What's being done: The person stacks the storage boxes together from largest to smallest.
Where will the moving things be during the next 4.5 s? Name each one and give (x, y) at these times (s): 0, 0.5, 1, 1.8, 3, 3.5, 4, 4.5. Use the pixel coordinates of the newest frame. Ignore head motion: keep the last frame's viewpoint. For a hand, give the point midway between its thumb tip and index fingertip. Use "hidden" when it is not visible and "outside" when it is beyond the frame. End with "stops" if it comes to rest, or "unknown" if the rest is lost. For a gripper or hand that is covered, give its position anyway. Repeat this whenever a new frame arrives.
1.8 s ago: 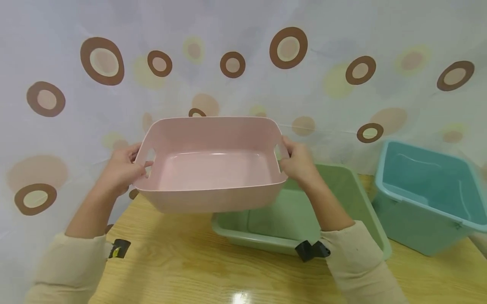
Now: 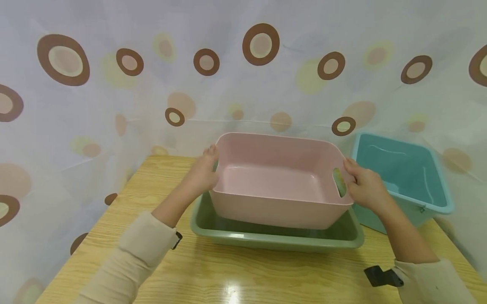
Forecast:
pink plastic storage box: (279, 182) (278, 189) (278, 193) (277, 197) stops
left hand: (221, 159) (224, 168) (226, 174) (228, 183) unknown
right hand: (347, 168) (345, 177) (341, 183) (337, 192) (332, 191) (331, 191) (329, 190) (337, 194)

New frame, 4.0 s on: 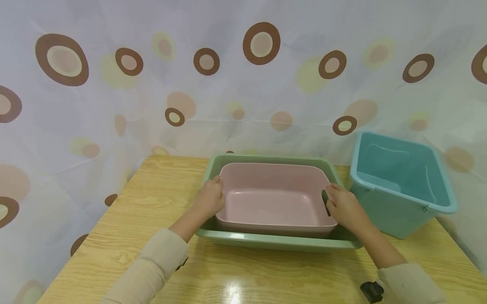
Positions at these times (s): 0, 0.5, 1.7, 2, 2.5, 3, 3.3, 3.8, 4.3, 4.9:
left hand: (228, 186) (241, 190) (303, 194) (319, 193) (345, 188) (361, 187) (370, 190) (381, 199) (378, 201) (381, 204)
right hand: (331, 190) (339, 194) (395, 214) (413, 215) (418, 211) (409, 204) (403, 199) (400, 198) (403, 196) (411, 200)

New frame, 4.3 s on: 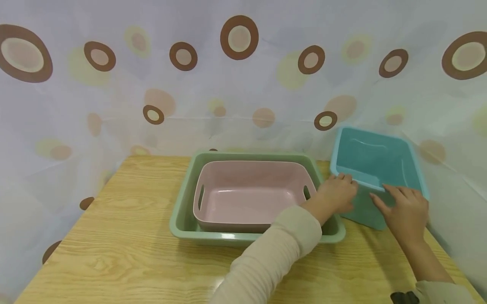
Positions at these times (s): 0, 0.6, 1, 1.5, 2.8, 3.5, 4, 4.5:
blue plastic storage box: (377, 177) (379, 179) (381, 184) (384, 189) (384, 194) stops
left hand: (356, 195) (359, 197) (364, 199) (367, 202) (393, 225) (388, 225) (384, 221) (380, 214)
right hand: (379, 189) (386, 193) (394, 201) (401, 210) (432, 222) (430, 216) stops

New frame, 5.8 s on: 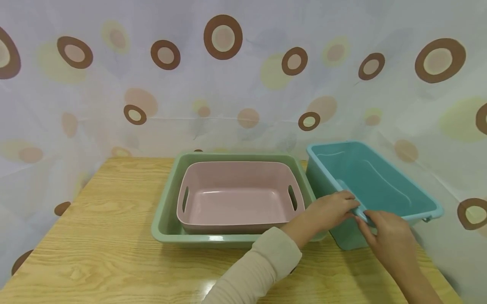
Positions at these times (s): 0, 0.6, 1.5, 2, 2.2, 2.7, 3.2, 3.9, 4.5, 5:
blue plastic storage box: (367, 193) (368, 193) (370, 196) (373, 198) (374, 198) (376, 199) (379, 200) stops
left hand: (357, 209) (361, 212) (366, 214) (367, 213) (366, 213) (362, 209) (355, 203) (340, 192) (342, 195) (346, 199)
right hand: (362, 214) (369, 217) (383, 225) (393, 231) (395, 233) (404, 235) (413, 232) (426, 228) (428, 224) (435, 219)

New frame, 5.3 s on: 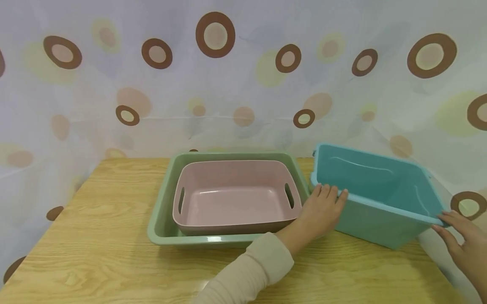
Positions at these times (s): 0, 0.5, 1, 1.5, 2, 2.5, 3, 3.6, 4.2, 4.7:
blue plastic storage box: (377, 194) (374, 193) (373, 194) (373, 193) (374, 194) (380, 193) (386, 191) (391, 182) (395, 178) (399, 175)
left hand: (344, 198) (348, 200) (350, 195) (344, 197) (342, 196) (343, 195) (348, 192) (351, 181) (357, 172) (361, 168)
right hand: (434, 218) (436, 212) (422, 215) (411, 216) (413, 216) (419, 216) (428, 211) (433, 199) (439, 195) (448, 193)

